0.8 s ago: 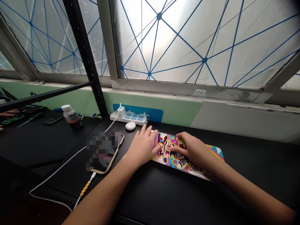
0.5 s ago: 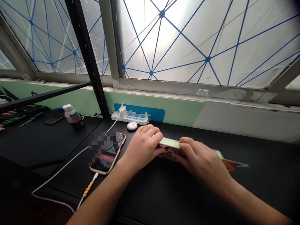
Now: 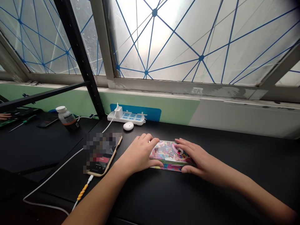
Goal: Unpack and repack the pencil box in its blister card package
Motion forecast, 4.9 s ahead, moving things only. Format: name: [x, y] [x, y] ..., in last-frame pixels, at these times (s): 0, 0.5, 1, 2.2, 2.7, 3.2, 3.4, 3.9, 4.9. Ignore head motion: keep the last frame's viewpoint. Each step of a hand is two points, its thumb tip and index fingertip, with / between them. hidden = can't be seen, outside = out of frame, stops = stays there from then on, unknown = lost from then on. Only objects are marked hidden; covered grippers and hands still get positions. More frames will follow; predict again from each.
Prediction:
colorful printed backing card: [172, 164] [169, 142] [171, 148] [174, 150] [202, 156] [203, 155] [218, 160] [255, 179] [174, 178]
cartoon pencil box: [166, 154] [174, 149] [165, 134] hidden [173, 173] [173, 173] [173, 173] [173, 173] [175, 154]
clear plastic blister tray: [168, 156] [173, 149] [166, 138] hidden [164, 164] stops
left hand: [162, 167]/[160, 144] [146, 153]/[158, 135] [159, 154]/[160, 140] [171, 164]/[161, 140] [167, 163]/[158, 139] [173, 140]/[166, 132] [171, 142]/[165, 134] [162, 137]/[159, 131] [164, 140]/[162, 137]
right hand: [181, 170]/[174, 148] [174, 157]/[177, 136] [179, 158]/[182, 146] [175, 168]/[171, 151] [193, 169]/[187, 153] [172, 164]/[168, 146] [192, 164]/[183, 150] [226, 175]/[206, 153] [179, 146]/[179, 139]

